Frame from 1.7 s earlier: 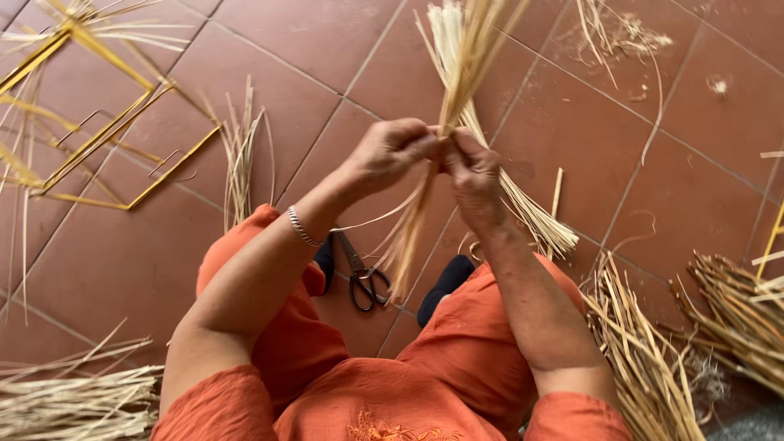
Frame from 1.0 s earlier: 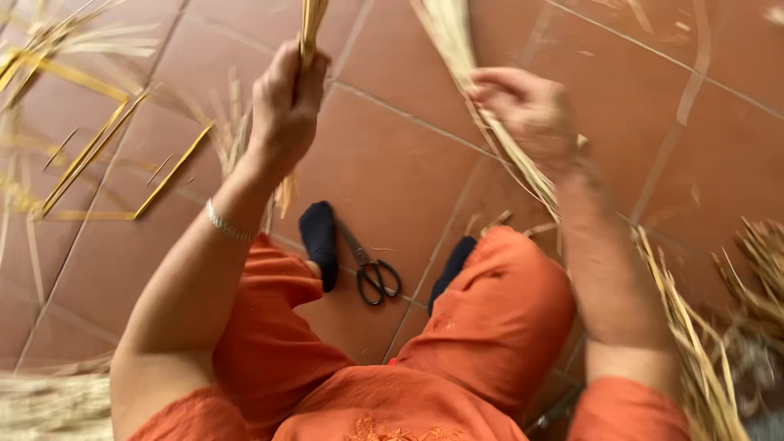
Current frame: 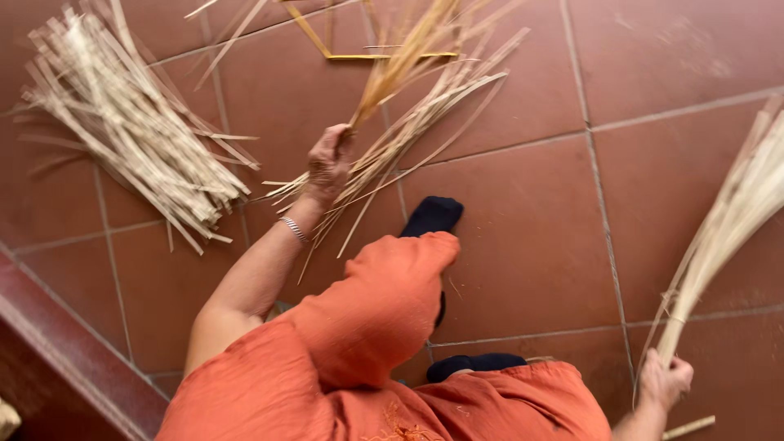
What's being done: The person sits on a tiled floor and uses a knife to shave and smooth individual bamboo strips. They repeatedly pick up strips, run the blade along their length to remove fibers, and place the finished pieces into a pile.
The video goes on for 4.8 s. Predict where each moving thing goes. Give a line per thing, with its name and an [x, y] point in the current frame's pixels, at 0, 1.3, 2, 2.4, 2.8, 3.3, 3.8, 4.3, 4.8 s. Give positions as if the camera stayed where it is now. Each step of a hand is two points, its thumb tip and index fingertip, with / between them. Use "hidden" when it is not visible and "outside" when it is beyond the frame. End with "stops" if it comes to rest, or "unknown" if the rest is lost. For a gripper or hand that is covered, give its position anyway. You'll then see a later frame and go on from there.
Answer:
small tied bundle of bamboo strips: [355, 123] [162, 288] [188, 303] stops
large tied bundle of pale bamboo strips: [704, 251] hidden outside [754, 412] outside [735, 416] outside outside [741, 398]
left hand: [350, 136]/[349, 128] [146, 279]/[122, 294] [308, 252]/[317, 246] [667, 408]/[708, 411] [613, 353]/[614, 346] [644, 394]/[638, 365] [673, 400]/[658, 389] [639, 404]/[646, 386] [645, 392]/[632, 381]
right hand: [653, 337]/[669, 350] [667, 262]/[680, 254] outside outside outside outside outside outside outside

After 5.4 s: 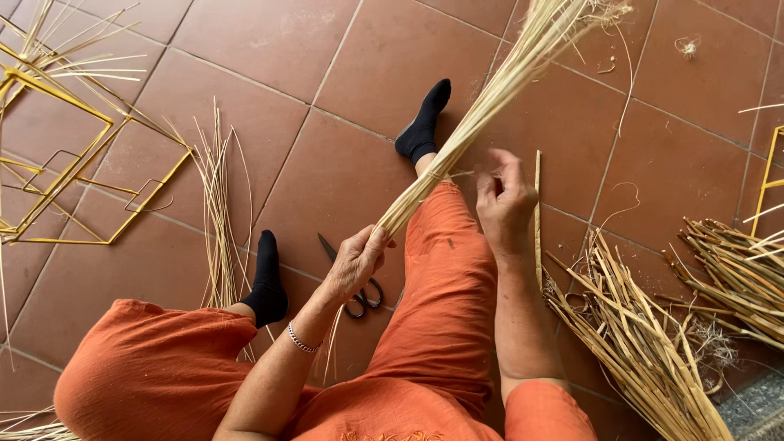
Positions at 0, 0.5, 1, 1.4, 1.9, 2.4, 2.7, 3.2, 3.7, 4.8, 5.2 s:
large tied bundle of pale bamboo strips: [435, 172] [443, 175] [421, 168] [416, 191] [383, 169] [395, 160] [408, 157] [399, 162] [379, 162] stops
loose bunch of bamboo strips: hidden hidden hidden hidden hidden hidden hidden [361, 151] [339, 155] [342, 147] [336, 147]
curly fiber tie: hidden hidden [430, 204] [427, 231] [482, 197] [546, 148] stops
left hand: [382, 230]/[394, 248] [378, 224]/[390, 251] [372, 222]/[383, 245] [379, 232]/[375, 244] [350, 212]/[357, 227] [365, 221]/[366, 228] [364, 222]/[369, 233] [355, 210]/[363, 211] [348, 206]/[350, 205] [352, 206]/[352, 206] [346, 205]/[347, 206]
right hand: [476, 170]/[475, 170] [478, 167]/[476, 197] [479, 190]/[467, 188] [422, 198]/[427, 200] [507, 186]/[501, 189] [433, 188]/[429, 169] [408, 151]/[413, 141] [411, 139]/[408, 131] [393, 134]/[392, 127] [378, 144]/[382, 137] [377, 147]/[377, 140]

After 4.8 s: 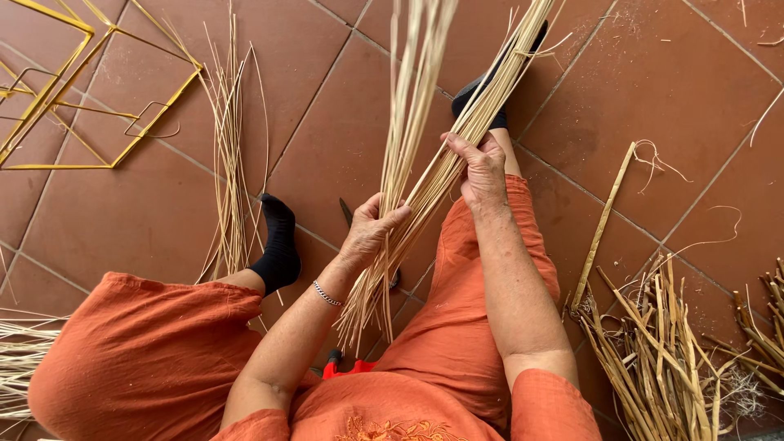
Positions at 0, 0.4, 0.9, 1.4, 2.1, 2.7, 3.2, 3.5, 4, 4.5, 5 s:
large tied bundle of pale bamboo strips: [451, 159] [452, 164] [454, 162] [450, 161] [448, 161] [476, 135] [534, 170] [531, 172] [526, 166] [711, 185] [653, 291]
loose bunch of bamboo strips: [404, 129] [397, 127] [411, 136] [415, 137] [413, 137] [455, 149] [230, 21] [334, 37] [381, 101] stops
left hand: [404, 209]/[403, 205] [397, 206]/[397, 204] [413, 216]/[411, 207] [415, 204]/[414, 201] [413, 185]/[410, 186] [444, 211]/[444, 200] [244, 45]/[264, 43] [335, 56]/[334, 50] [429, 153]/[431, 144] [512, 276]/[517, 263] [473, 324]/[480, 313]
right hand: [452, 139]/[460, 128] [451, 143]/[453, 134] [447, 146]/[456, 131] [447, 137]/[447, 138] [441, 146]/[448, 139] [457, 135]/[464, 127] [562, 134]/[563, 134] [559, 141]/[547, 133] [548, 149]/[541, 126] [755, 247]/[735, 201] outside/[773, 317]

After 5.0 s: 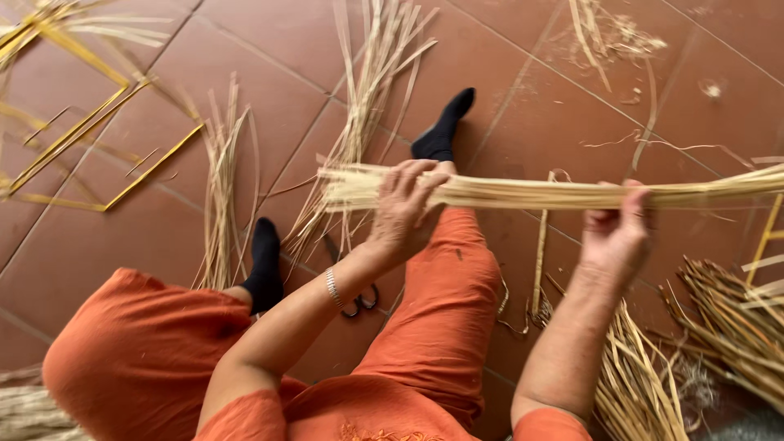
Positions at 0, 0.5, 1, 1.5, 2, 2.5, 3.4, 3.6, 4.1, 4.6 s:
large tied bundle of pale bamboo strips: [564, 196] [566, 229] [456, 214] [472, 219] [549, 155] [484, 179] [475, 124] stops
knife with wooden handle: hidden hidden hidden [497, 436] [497, 436] [497, 436] [489, 432] [491, 433] [590, 371] [446, 259]
left hand: [437, 205]/[440, 180] [468, 238]/[471, 215] [432, 196]/[438, 201] [472, 217]/[479, 216] [317, 206]/[316, 203] [338, 261]/[313, 265] [333, 242]/[323, 241] [313, 224]/[309, 227] [332, 216]/[336, 209] [343, 202]/[341, 204]
right hand: [649, 190]/[632, 185] [618, 254]/[608, 240] [505, 276]/[492, 267] [509, 293]/[534, 262] [528, 234]/[529, 239] [465, 227]/[478, 212] [504, 371]/[531, 388] [486, 372]/[493, 375] [557, 285]/[541, 295] [423, 191]/[419, 183]

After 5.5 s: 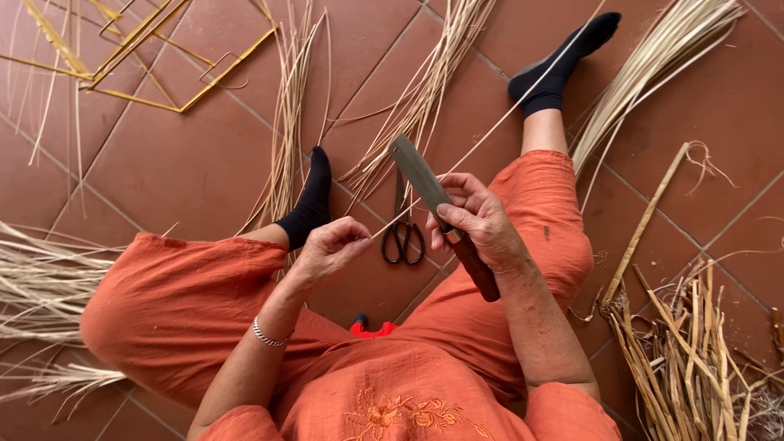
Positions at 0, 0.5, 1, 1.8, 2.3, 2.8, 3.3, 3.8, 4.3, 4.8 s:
knife with wooden handle: [448, 224] [491, 209] [528, 207] [545, 203] [625, 196] [715, 204] [528, 200] [466, 219] [433, 247] [463, 226]
single thin bamboo strip: [472, 149] [494, 179] [552, 177] [590, 173] [562, 173] [529, 178] [407, 87] [513, 131] [489, 130] [508, 147]
left hand: [368, 243]/[367, 242] [361, 242]/[360, 239] [358, 237]/[357, 233] [356, 217]/[352, 210] [322, 201]/[321, 192] [304, 195]/[301, 191] [377, 173]/[382, 172] [413, 232]/[418, 226] [405, 236]/[410, 228] [391, 255]/[393, 253]
right hand: [442, 205]/[436, 184] [518, 195]/[518, 168] [583, 199]/[584, 171] [607, 198]/[612, 173] [714, 192]/[730, 163] outside [555, 189]/[550, 159] [464, 201]/[455, 183] [428, 235]/[417, 219] [465, 208]/[457, 193]

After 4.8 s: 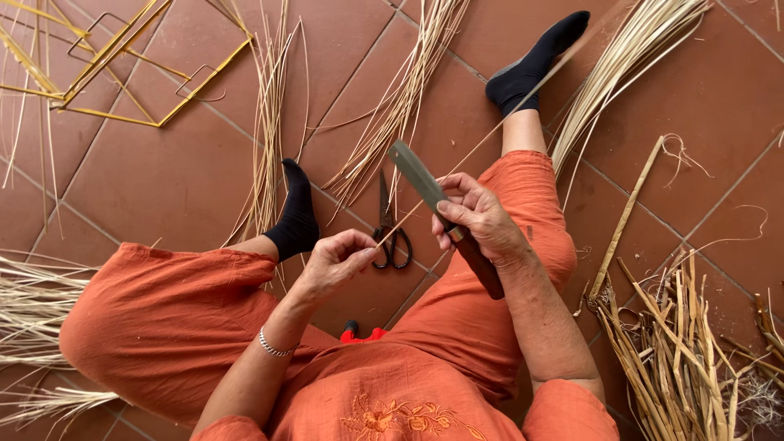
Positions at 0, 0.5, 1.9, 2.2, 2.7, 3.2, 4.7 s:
knife with wooden handle: [450, 223] [501, 191] [721, 137] [783, 131] [689, 141] [569, 164] [518, 157]
single thin bamboo strip: [484, 141] [485, 162] [593, 146] [565, 162] [441, 88] [435, 109] [470, 87]
left hand: [373, 253]/[376, 250] [356, 265]/[360, 261] [317, 254]/[320, 251] [310, 252]/[312, 250] [337, 214]/[339, 212] [389, 200]/[390, 194] [378, 158]/[381, 157]
right hand: [444, 203]/[435, 188] [501, 171]/[498, 154] [739, 101]/[742, 88] outside [713, 112]/[712, 91] [593, 126]/[586, 108] [525, 124]/[518, 117]

